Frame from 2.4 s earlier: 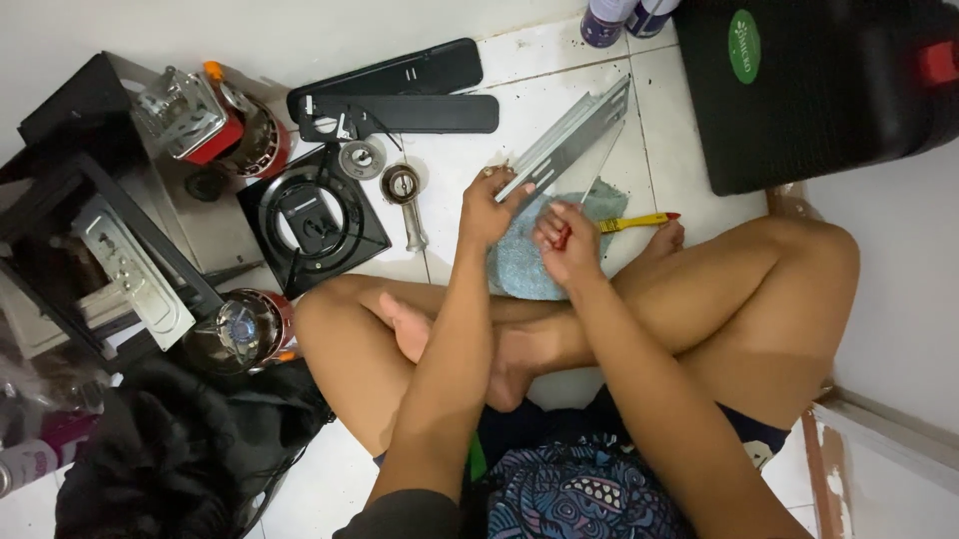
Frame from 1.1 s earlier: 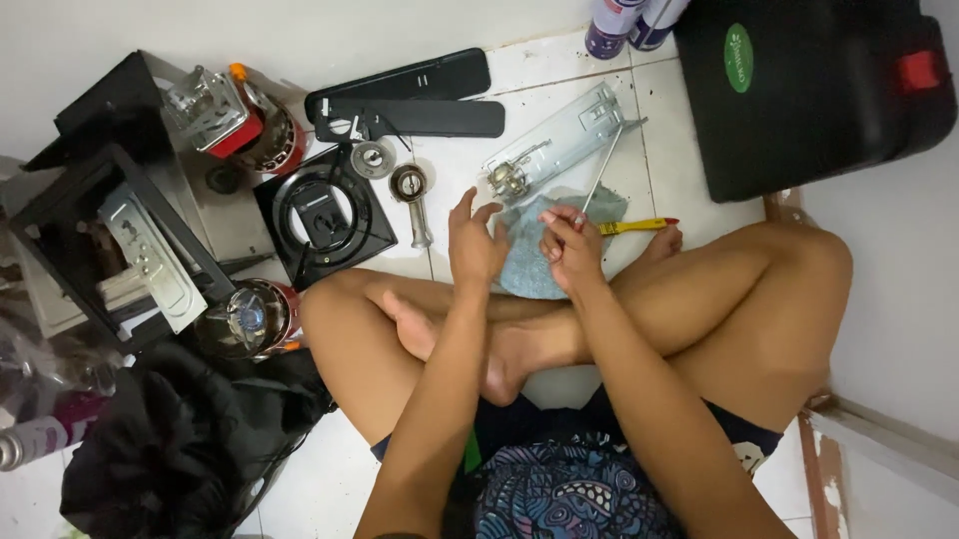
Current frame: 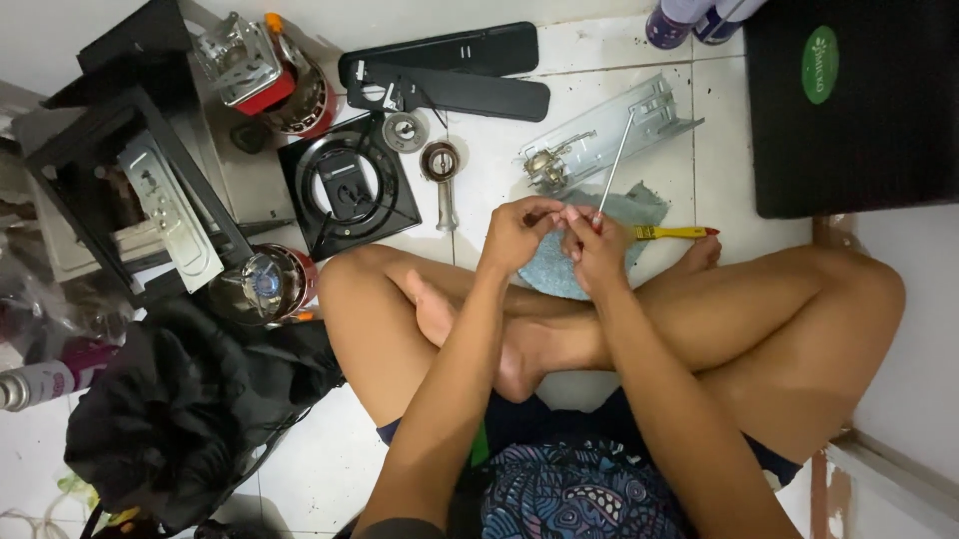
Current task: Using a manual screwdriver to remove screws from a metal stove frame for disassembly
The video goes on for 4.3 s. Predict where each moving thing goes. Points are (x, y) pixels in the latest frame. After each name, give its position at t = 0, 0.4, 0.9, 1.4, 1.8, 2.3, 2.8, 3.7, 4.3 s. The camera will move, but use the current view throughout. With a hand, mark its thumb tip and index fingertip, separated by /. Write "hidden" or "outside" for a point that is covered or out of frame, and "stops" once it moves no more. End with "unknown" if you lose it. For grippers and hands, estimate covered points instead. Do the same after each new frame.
red-handled screwdriver: (608, 180) (608, 198) (587, 254) (572, 257) (581, 258) (578, 240) (586, 226) stops
metal gas valve assembly: (547, 166) (547, 166) (547, 166) (547, 166) (547, 166) (547, 166) (544, 178) (543, 186) (554, 180)
left hand: (554, 217)/(562, 208) (438, 197)/(445, 184) (324, 221)/(332, 228) (327, 221)/(330, 214) (368, 198)/(367, 203) (508, 179)/(505, 162) (511, 155)/(515, 147) (513, 161)/(516, 151) (525, 161)/(521, 154)
right hand: (573, 206)/(568, 217) (586, 228)/(577, 241) (605, 276)/(612, 272) (602, 278)/(602, 273) (601, 279)/(609, 274) (599, 255)/(604, 243) (607, 176)/(605, 182) (525, 202)/(556, 158) (536, 193)/(555, 168)

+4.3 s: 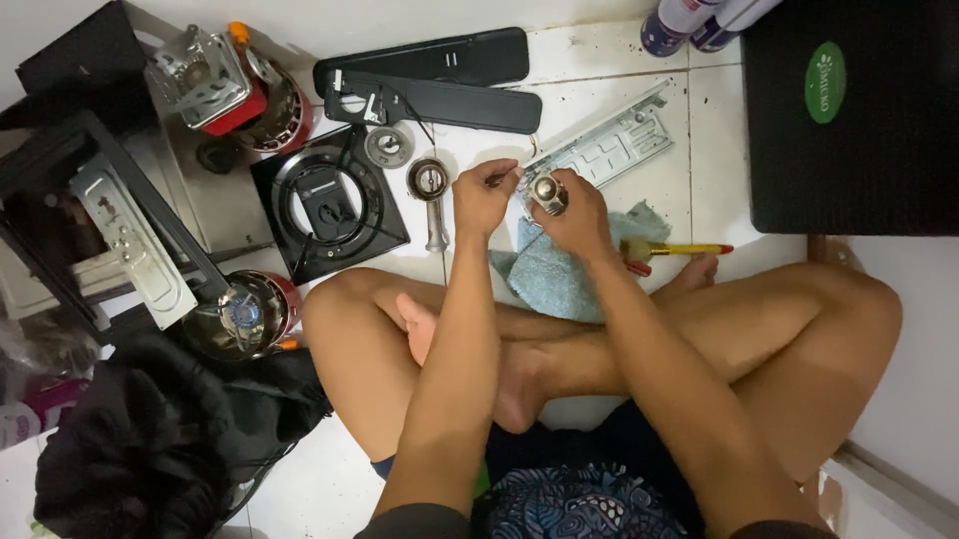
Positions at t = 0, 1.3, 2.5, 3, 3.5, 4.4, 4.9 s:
metal gas valve assembly: (547, 192) (562, 188) stops
left hand: (518, 173)/(513, 165) (523, 166)/(518, 163) (522, 153)/(517, 151) (523, 150)/(517, 149) (526, 152)/(519, 151) (536, 159)/(528, 156) (540, 165)/(532, 160)
right hand: (529, 206)/(548, 179) (550, 198)/(564, 178) (570, 157)/(575, 180) (587, 157)/(596, 179) (573, 166)/(574, 186) (554, 190)/(567, 168) (549, 199)/(566, 170)

